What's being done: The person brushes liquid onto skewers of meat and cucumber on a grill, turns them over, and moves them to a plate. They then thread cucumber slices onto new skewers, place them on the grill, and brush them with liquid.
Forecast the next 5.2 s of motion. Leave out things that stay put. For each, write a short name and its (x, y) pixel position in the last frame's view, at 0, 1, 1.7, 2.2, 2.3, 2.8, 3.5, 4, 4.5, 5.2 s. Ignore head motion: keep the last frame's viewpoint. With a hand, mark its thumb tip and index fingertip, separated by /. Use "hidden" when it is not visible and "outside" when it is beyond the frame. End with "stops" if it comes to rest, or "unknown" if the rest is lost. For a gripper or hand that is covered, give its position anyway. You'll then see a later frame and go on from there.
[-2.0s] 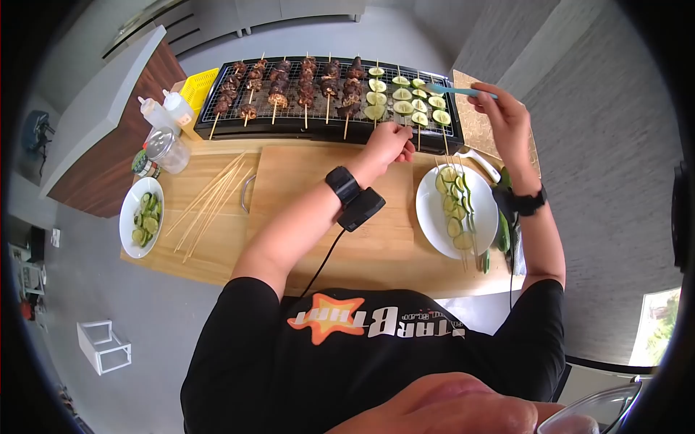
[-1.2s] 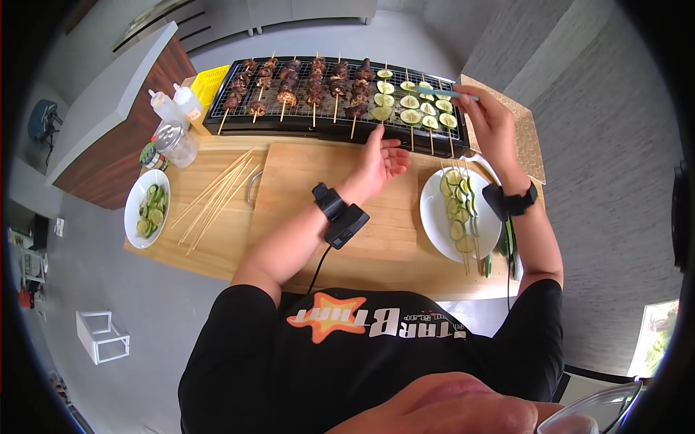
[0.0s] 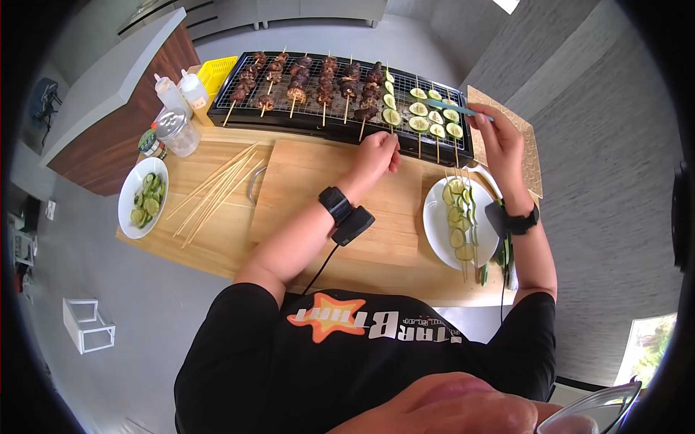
light blue basting brush: (454, 107) (457, 94) (462, 140) (482, 125) (482, 141) (519, 173) (502, 133) (484, 137) (486, 146) (313, 162)
left hand: (397, 136)/(398, 150) (406, 143)/(410, 159) (415, 140)/(420, 152) (459, 169)/(463, 180) (461, 168)/(465, 176) (461, 159)/(465, 164) (467, 164)/(469, 169) (445, 187)/(452, 191) (393, 208)/(404, 215) (325, 189)/(337, 196)
right hand: (478, 116)/(472, 107) (473, 101)/(471, 95) (476, 149)/(475, 142) (493, 130)/(492, 122) (492, 144)/(490, 136) (539, 183)/(534, 177) (517, 143)/(516, 136) (501, 142)/(499, 137) (498, 161)/(499, 152) (461, 156)/(469, 150)

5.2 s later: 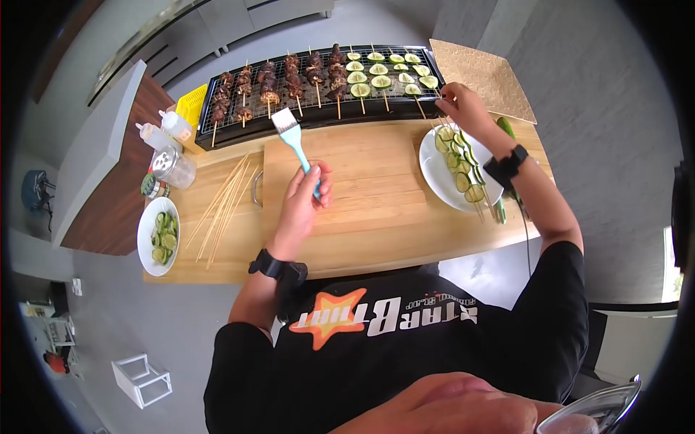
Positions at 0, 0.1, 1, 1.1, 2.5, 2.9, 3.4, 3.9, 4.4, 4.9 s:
light blue basting brush: (298, 148) (289, 151) (301, 165) (300, 164) (304, 160) (306, 162) (305, 162) (307, 161) stops
cucumber slice skewer: (378, 69) (378, 69) (378, 69) (378, 69) (378, 69) (378, 69) (378, 69) (378, 69) (417, 67) (419, 73)
cucumber slice skewer: (405, 76) (405, 76) (405, 76) (405, 76) (425, 74) (458, 104) (461, 141) hidden hidden hidden
cucumber slice skewer: (421, 71) (422, 70) (476, 154) (468, 154) (468, 154) (468, 154) hidden hidden hidden hidden
left hand: (316, 168)/(329, 171) (306, 170)/(319, 174) (322, 185)/(328, 189) (320, 185)/(326, 188) (324, 189)/(329, 192) stops
right hand: (439, 102)/(445, 94) (439, 98)/(447, 97) (501, 187)/(505, 190) (499, 170)/(505, 173) (438, 105)/(445, 114) (482, 153)/(490, 163) (474, 163)/(486, 165) (382, 107)/(398, 113) (428, 95)/(436, 109) (373, 106)/(396, 110)

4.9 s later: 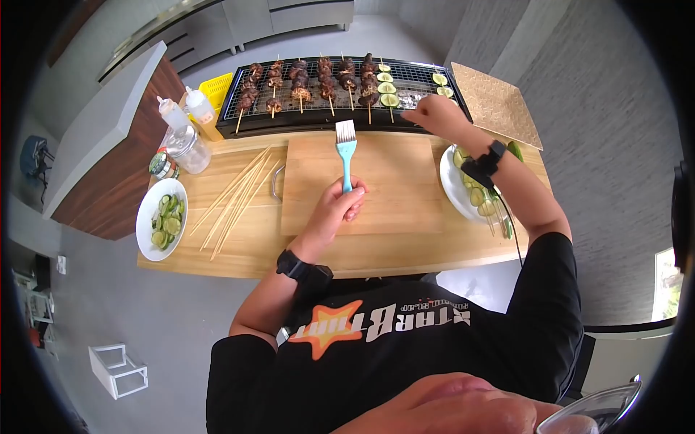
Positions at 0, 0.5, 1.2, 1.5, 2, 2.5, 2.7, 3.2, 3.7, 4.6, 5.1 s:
light blue basting brush: (346, 158) (348, 159) (348, 166) (411, 138) (458, 100) (438, 65) (392, 55) (435, 89) (443, 70) (471, 105) (465, 93)
cucumber slice skewer: (387, 88) (397, 83) (431, 96) stops
grilled meat skewer: (368, 84) (368, 84) (368, 84) (368, 84) (368, 84) (368, 84) (368, 83) (379, 83) (412, 87) (414, 93) (414, 93)
grilled meat skewer: (346, 76) (346, 76) (346, 76) (346, 76) (346, 76) (346, 76) (346, 76) (346, 76) (346, 76) (348, 75) (381, 74)
left hand: (361, 191)/(365, 193) (361, 191)/(364, 194) (356, 178)/(373, 189) (410, 157)/(427, 163) (385, 130)/(401, 140) (365, 117)/(381, 124) (365, 116)/(380, 121) (377, 110)/(386, 111) (419, 113)/(424, 123) (349, 101)/(363, 105) (373, 104)/(377, 99)
right hand: (406, 116)/(425, 123) (408, 110)/(414, 119) (431, 139)/(437, 129) (426, 195)/(415, 185) (467, 97)/(464, 94) (448, 63)/(443, 61) (405, 51)/(398, 50) (456, 87)/(448, 84) (457, 71)/(452, 67) (493, 105)/(484, 100) (485, 94)/(477, 90)

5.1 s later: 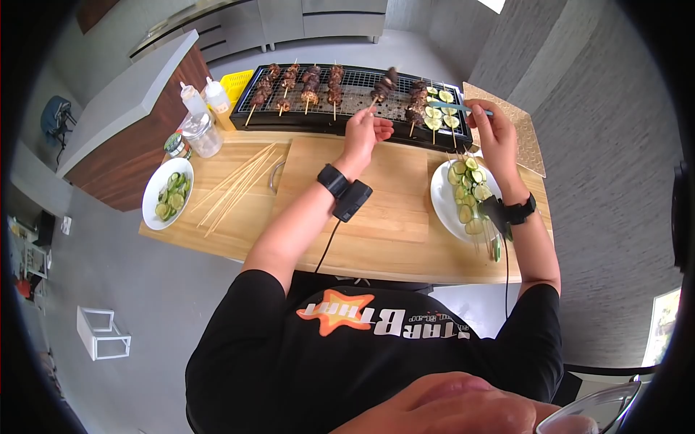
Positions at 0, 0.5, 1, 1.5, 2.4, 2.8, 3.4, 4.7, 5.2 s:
light blue basting brush: (456, 106) (421, 80) (398, 98) (407, 78) (414, 92) (407, 91) (407, 72) (395, 86) (390, 68)
grilled meat skewer: (384, 86) (391, 96) (386, 96) (394, 99) (402, 101) stops
grilled meat skewer: (336, 86) (336, 86) (336, 86) (336, 86) (336, 86) (335, 87) (378, 94) (384, 96) (384, 96)
grilled meat skewer: (311, 85) (311, 85) (311, 85) (311, 85) (311, 85) (311, 85) (311, 85) (307, 87) (350, 88)
left hand: (372, 113)/(377, 108) (386, 125)/(393, 124) (390, 125)/(396, 135) (393, 129)/(398, 129) (384, 123)/(391, 129) (332, 109)/(343, 113) (371, 124)/(375, 129) (294, 103)/(314, 106) (340, 106)/(344, 104)
right hand: (475, 109)/(469, 105) (431, 82)/(429, 79) (412, 90)/(410, 90) (418, 75)/(419, 73) (435, 85)/(430, 85) (431, 82)/(426, 85) (421, 68)/(419, 67) (419, 79)/(412, 80) (408, 62)/(404, 62)

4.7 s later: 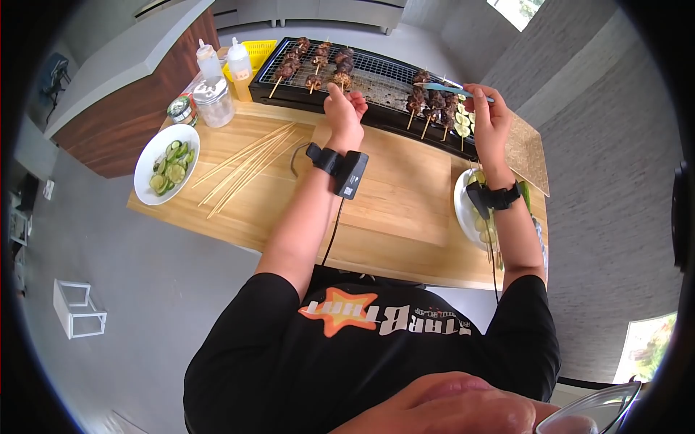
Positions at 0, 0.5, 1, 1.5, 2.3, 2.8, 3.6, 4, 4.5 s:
light blue basting brush: (452, 90) (444, 70) (422, 81) (423, 85) (465, 151) (448, 143) stops
grilled meat skewer: (343, 68) (389, 79) (400, 83) stops
grilled meat skewer: (318, 63) (318, 63) (318, 63) (318, 63) (318, 63) (318, 63) (318, 63) (322, 60) (377, 78)
left hand: (331, 82)/(350, 90) (379, 95)/(382, 94) (388, 103)/(390, 101) (397, 107)/(397, 107) (393, 108)/(393, 107) (396, 103)/(390, 105) (306, 84)/(316, 93) (316, 84)/(320, 88) (365, 104)/(371, 103)
right hand: (478, 90)/(468, 88) (464, 69)/(457, 68) (442, 71)/(436, 73) (440, 77)/(435, 79) (500, 171)/(495, 161) (470, 162)/(468, 156) (484, 165)/(480, 157) stops

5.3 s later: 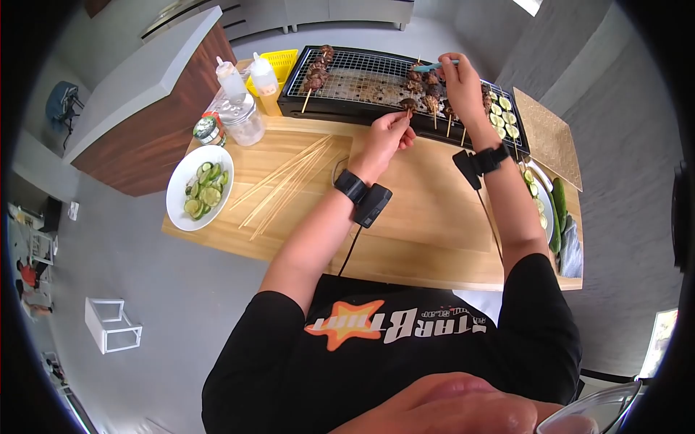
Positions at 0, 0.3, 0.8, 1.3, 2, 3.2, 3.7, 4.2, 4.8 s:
light blue basting brush: (432, 67) (429, 86) (434, 71) (435, 73) (465, 65) (446, 69) (449, 69) (442, 77) (444, 75)
right hand: (444, 58)/(443, 58) (446, 69)/(445, 73) (449, 59)/(447, 61) (451, 66)/(449, 68) (479, 63)/(474, 62) (456, 69)/(456, 68) (464, 66)/(462, 65) (451, 71)/(452, 71) (456, 68)/(455, 69)

